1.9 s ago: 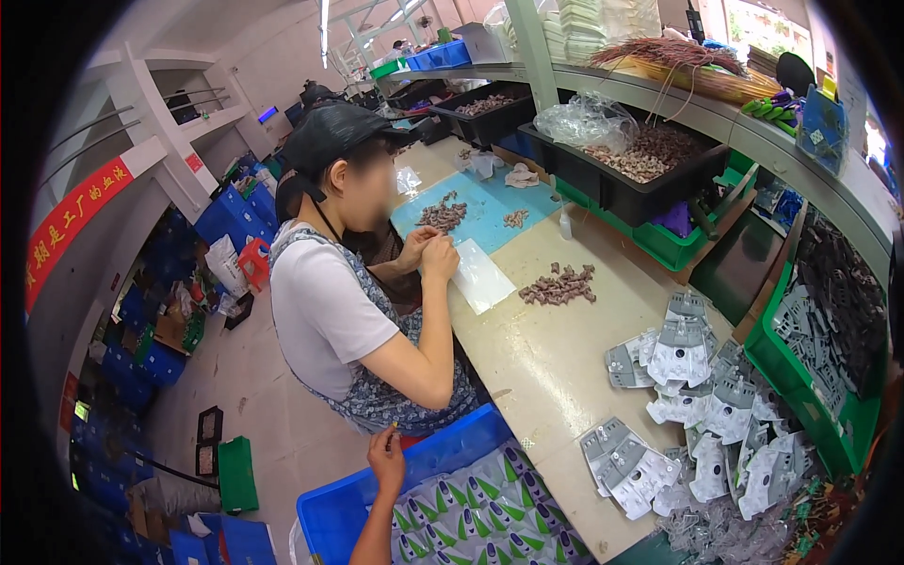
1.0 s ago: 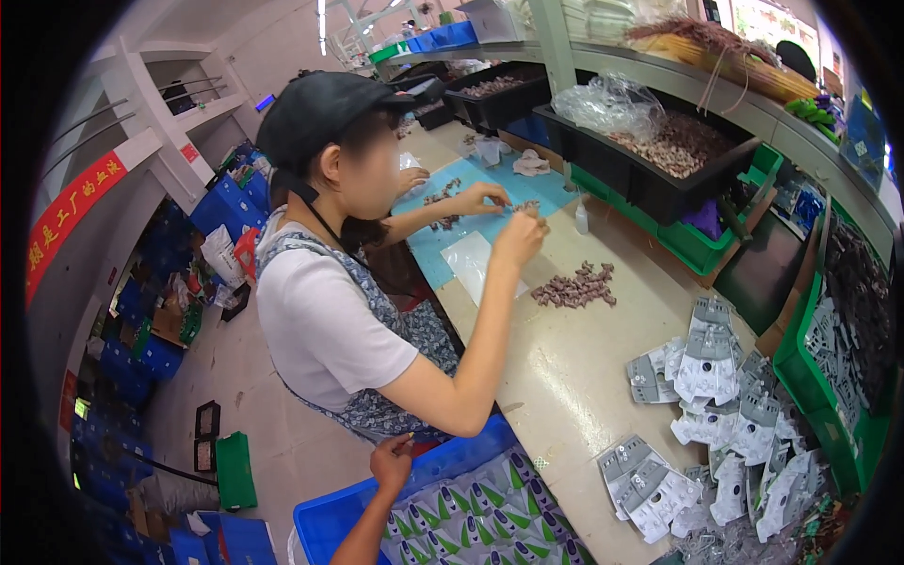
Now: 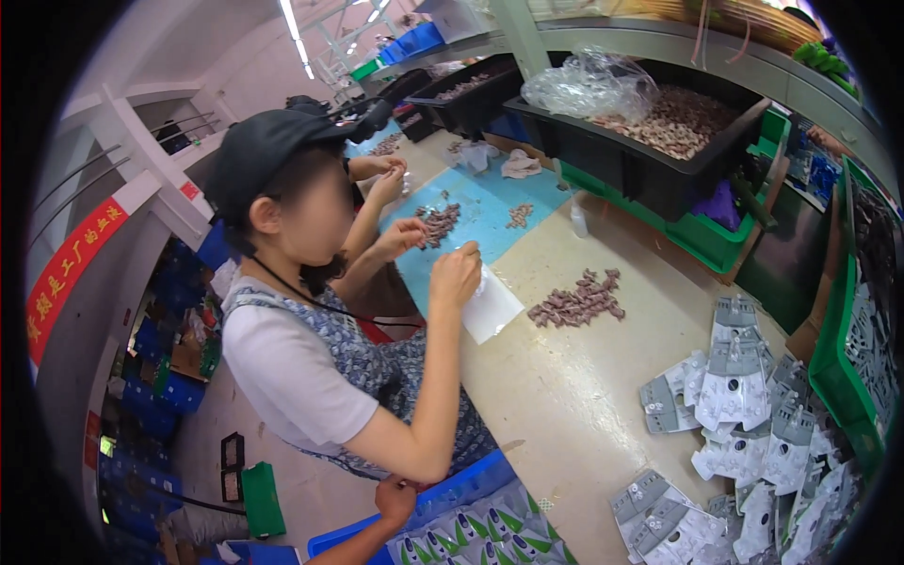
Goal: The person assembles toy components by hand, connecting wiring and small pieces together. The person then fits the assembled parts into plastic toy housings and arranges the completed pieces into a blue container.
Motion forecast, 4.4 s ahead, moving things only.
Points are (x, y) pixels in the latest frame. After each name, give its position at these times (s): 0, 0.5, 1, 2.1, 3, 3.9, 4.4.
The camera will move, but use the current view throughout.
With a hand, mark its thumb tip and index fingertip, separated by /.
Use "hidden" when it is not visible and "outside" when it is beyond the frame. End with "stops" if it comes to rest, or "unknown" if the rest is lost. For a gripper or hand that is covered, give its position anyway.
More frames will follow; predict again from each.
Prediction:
left hand: (414, 479)/(412, 479) (420, 476)/(418, 470) (426, 476)/(425, 470) (430, 471)/(430, 466) (413, 466)/(410, 459) outside/(529, 560) outside/(521, 560)

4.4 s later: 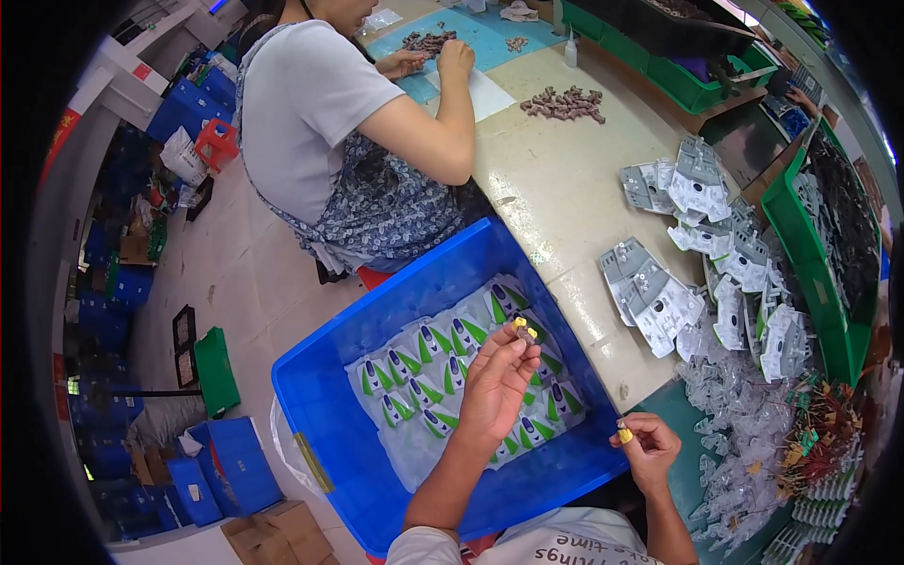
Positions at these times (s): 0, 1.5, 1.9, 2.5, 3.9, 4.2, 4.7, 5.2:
small brown-grey toy figure body: (524, 335) (520, 342) (524, 349) (527, 353) (524, 358) (517, 357) (521, 360) (508, 334)
small beige-grey toy figure limb: (621, 425) (619, 429) (619, 427) (618, 429) (619, 428) (618, 428) (619, 431) (594, 391)
left hand: (515, 345)/(518, 323) (514, 354)/(515, 340) (520, 361)/(519, 342) (520, 365)/(521, 342) (527, 371)/(515, 350) (519, 368)/(507, 343) (507, 364)/(506, 349) (494, 339)/(496, 328)
right hand: (622, 431)/(626, 425) (620, 434)/(623, 428) (621, 433)/(623, 427) (620, 435)/(623, 429) (620, 435)/(622, 428) (621, 434)/(623, 428) (620, 435)/(623, 428) (602, 397)/(601, 389)

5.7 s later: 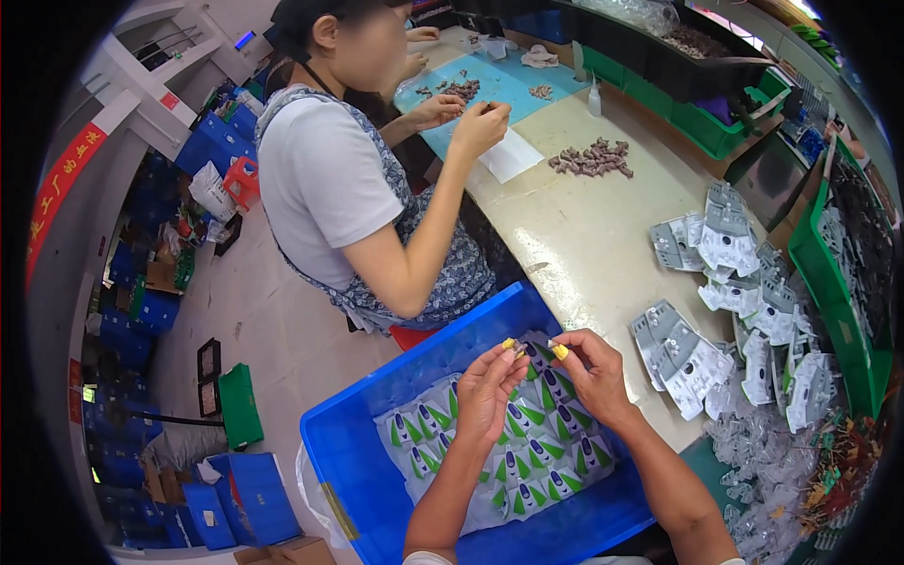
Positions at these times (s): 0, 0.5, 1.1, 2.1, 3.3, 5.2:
small brown-grey toy figure body: (521, 349) (535, 347) (532, 350) (533, 355) (552, 401) (561, 462)
small beige-grey toy figure limb: (551, 343) (547, 345) (543, 350) (542, 355) (582, 382) (569, 466)
left hand: (506, 354)/(508, 344) (522, 350)/(525, 340) (521, 355)/(521, 341) (517, 352)/(518, 344) (533, 404)/(542, 392) (534, 452)/(550, 461)
right hand: (562, 349)/(557, 343) (558, 355)/(555, 343) (556, 358)/(554, 348) (552, 363)/(551, 353) (589, 384)/(580, 374) (594, 480)/(585, 465)

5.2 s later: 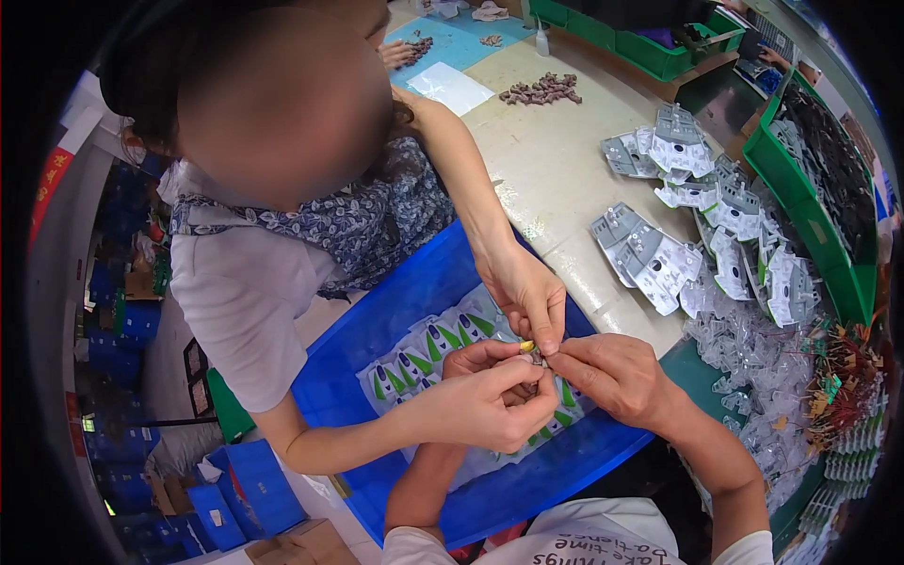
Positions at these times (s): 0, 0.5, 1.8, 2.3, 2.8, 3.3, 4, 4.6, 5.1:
small brown-grey toy figure body: (537, 359) hidden hidden (518, 333) (538, 344) (548, 347) stops
small beige-grey toy figure limb: (545, 360) hidden (535, 314) (534, 325) (556, 344) (563, 347) stops
left hand: (508, 351)/(525, 358) (510, 332)/(526, 336) (488, 321)/(514, 310) (482, 339)/(499, 328) (520, 352)/(523, 339) (532, 353)/(534, 340) (536, 353)/(535, 341) unknown
right hand: (575, 377)/(561, 354) (568, 354)/(554, 333) (544, 325)/(543, 309) (555, 333)/(550, 314) (575, 356)/(571, 338) (582, 357)/(578, 339) (579, 359)/(576, 344) (577, 359)/(578, 343) (573, 363)/(575, 349)

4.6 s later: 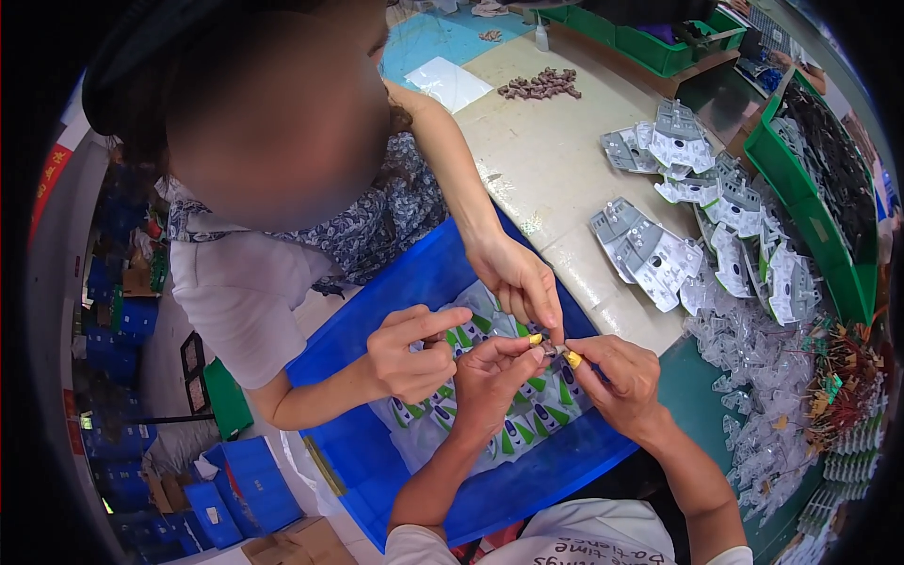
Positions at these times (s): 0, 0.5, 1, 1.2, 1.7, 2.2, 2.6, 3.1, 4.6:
small brown-grey toy figure body: (548, 351) (549, 353) (548, 353) (546, 357) (544, 356) (558, 366) (569, 375) (580, 387) (584, 399)
small beige-grey toy figure limb: (561, 349) (559, 355) (557, 353) (555, 360) (556, 356) (570, 365) (581, 373) (588, 392) (592, 402)
right hand: (576, 361)/(577, 344) (573, 365)/(574, 351) (570, 363)/(571, 349) (567, 368)/(568, 357) (595, 369)/(597, 341) (617, 396)/(615, 380) (607, 392)/(608, 371) (597, 401)/(600, 388) (603, 410)/(606, 391)

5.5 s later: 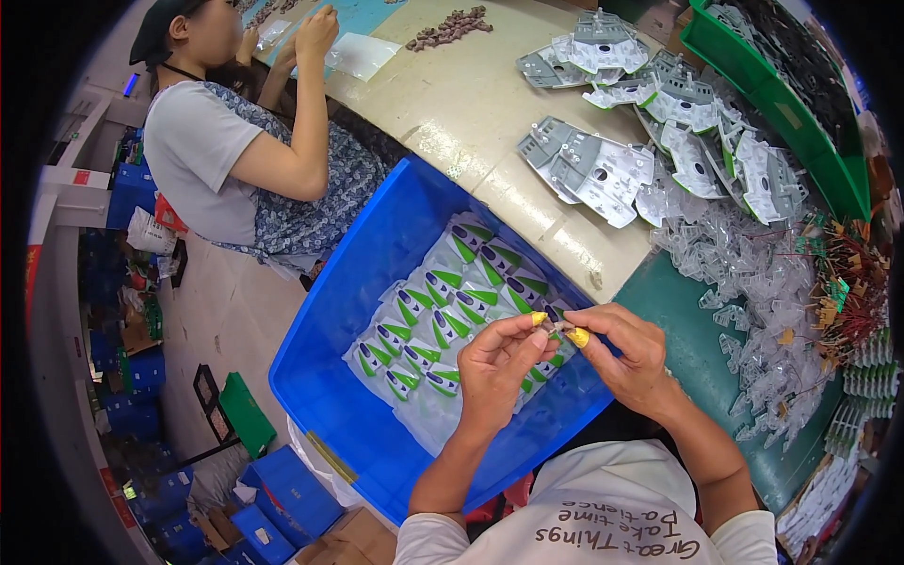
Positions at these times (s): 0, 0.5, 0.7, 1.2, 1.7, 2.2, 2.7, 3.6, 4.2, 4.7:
small brown-grey toy figure body: (549, 328) (555, 317) (560, 317) (564, 314) (562, 326) (559, 335) (567, 343) (548, 352) (568, 352) (571, 349)
small beige-grey toy figure limb: (562, 326) (573, 312) (574, 312) (577, 311) (576, 326) (573, 333) (580, 341) (596, 341) (591, 349) (589, 352)
left hand: (538, 339)/(536, 315) (527, 345)/(536, 330) (531, 352)/(540, 339) (542, 347)/(549, 332) (547, 333)/(552, 313) (546, 343)/(551, 320) (555, 352)/(558, 327) (533, 354)/(538, 334) (546, 356)/(555, 336) (555, 355)/(561, 332)
right hand: (579, 337)/(576, 313) (586, 321)/(582, 305) (587, 321)/(583, 305) (593, 319)/(589, 303) (587, 332)/(587, 319) (587, 339)/(587, 325) (594, 352)/(592, 331) (603, 351)/(603, 333) (606, 359)/(602, 337) (599, 362)/(598, 341)

